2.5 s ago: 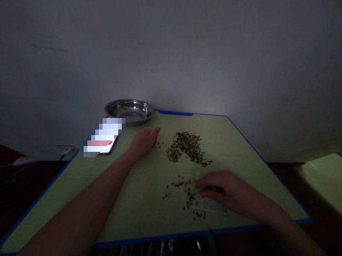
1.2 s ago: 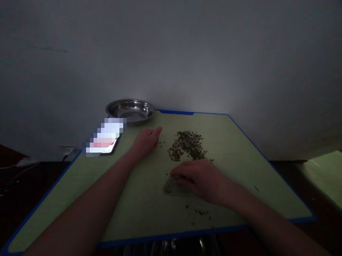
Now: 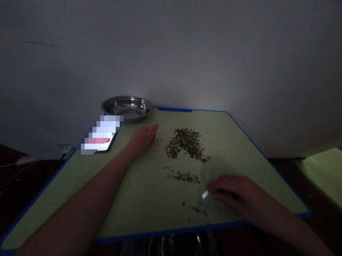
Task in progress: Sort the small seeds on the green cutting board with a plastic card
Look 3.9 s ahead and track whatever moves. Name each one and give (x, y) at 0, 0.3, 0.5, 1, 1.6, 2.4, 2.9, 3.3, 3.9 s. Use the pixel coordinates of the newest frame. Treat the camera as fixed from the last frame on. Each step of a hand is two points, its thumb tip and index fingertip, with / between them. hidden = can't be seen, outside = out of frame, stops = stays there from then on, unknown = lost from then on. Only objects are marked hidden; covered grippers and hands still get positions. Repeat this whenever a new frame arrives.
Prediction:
clear plastic protractor card: (215, 203) (215, 204) (212, 203) (208, 203) (205, 205) (203, 194) (211, 191) (209, 174) (204, 166)
right hand: (213, 197)/(207, 195) (213, 197)/(207, 195) (211, 196)/(203, 194) (206, 196)/(199, 194) (204, 199)/(196, 197) (205, 188)/(198, 185) (213, 183)/(206, 181) (211, 171)/(204, 169) (201, 160)/(195, 159)

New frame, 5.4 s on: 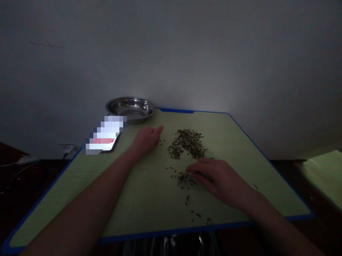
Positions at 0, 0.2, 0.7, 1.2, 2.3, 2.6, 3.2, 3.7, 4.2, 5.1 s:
clear plastic protractor card: (192, 181) (192, 180) (188, 190) (192, 207) (190, 216) (190, 217) (200, 196) (222, 190) (192, 200) (169, 177)
right hand: (193, 174)/(187, 173) (192, 174)/(187, 172) (189, 184)/(182, 181) (189, 197)/(184, 199) (186, 206)/(179, 207) (188, 208)/(180, 209) (202, 192)/(199, 192) (224, 182)/(232, 191) (196, 193)/(199, 199) (169, 169)/(174, 170)

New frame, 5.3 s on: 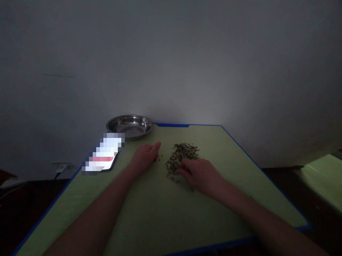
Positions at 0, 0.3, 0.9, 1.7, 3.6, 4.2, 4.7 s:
clear plastic protractor card: (180, 178) (182, 167) (170, 157) (200, 179) (209, 158) (193, 180) (206, 161)
pile of small seeds: (182, 157) (178, 159) (185, 167) (184, 160) (188, 161) (185, 158) (186, 160)
smartphone with lit screen: (104, 153) (104, 153) (104, 153) (104, 153) (99, 160) stops
stainless steel bowl: (130, 127) (130, 127) (130, 127) (130, 127) (108, 133) stops
left hand: (161, 143)/(155, 160) (157, 139)/(152, 157) (149, 136)/(147, 153) (143, 135)/(148, 144) (102, 147)/(109, 152) (156, 143)/(153, 150) (155, 147)/(151, 155)
right hand: (180, 170)/(184, 172) (183, 159)/(187, 164) (170, 150)/(172, 154) (202, 172)/(200, 175) (209, 155)/(207, 156) (197, 175)/(196, 178) (204, 154)/(200, 153)

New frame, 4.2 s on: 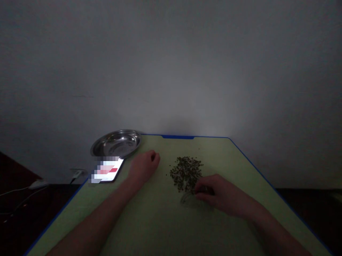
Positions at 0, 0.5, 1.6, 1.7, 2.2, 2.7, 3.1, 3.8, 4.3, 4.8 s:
clear plastic protractor card: (193, 200) (210, 178) (194, 199) (194, 202) (197, 199) (198, 202) (199, 202) (206, 191) (212, 188) (215, 185)
pile of small seeds: (186, 174) (188, 175) (186, 191) (185, 192) (185, 197) (186, 197) (188, 196) stops
right hand: (198, 195)/(197, 198) (207, 170)/(204, 169) (195, 193)/(188, 188) (194, 196)/(187, 192) (197, 194)/(190, 189) (197, 197)/(191, 193) (199, 195)/(193, 191) (207, 183)/(206, 181) (210, 180)/(213, 181) (213, 179)/(218, 179)

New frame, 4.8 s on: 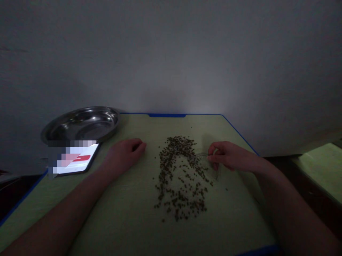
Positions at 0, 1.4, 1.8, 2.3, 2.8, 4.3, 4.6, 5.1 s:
clear plastic protractor card: (208, 165) (197, 188) (198, 188) (201, 186) (206, 180) (214, 183) (233, 176) (263, 192)
right hand: (207, 159)/(211, 158) (200, 180)/(203, 178) (198, 181)/(201, 179) (203, 175)/(205, 174) (205, 170)/(208, 169) (219, 176)/(214, 168) (240, 169)/(235, 161) (270, 191)/(263, 194)

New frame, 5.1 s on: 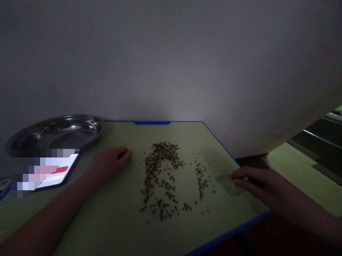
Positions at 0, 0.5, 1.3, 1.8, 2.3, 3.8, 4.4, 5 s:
clear plastic protractor card: (231, 184) (216, 207) (195, 186) (193, 153) (196, 145) (167, 182) (151, 191) (192, 203)
pile of small seeds: (162, 178) (162, 178) (163, 179) (163, 177) (163, 177) (159, 171) (158, 163) (162, 167)
right hand: (235, 183)/(232, 187) (223, 206)/(222, 218) (197, 188)/(194, 190) (192, 155)/(192, 156) (199, 147)/(198, 148) (166, 180)/(165, 184) (150, 188)/(147, 190) (193, 205)/(191, 207)

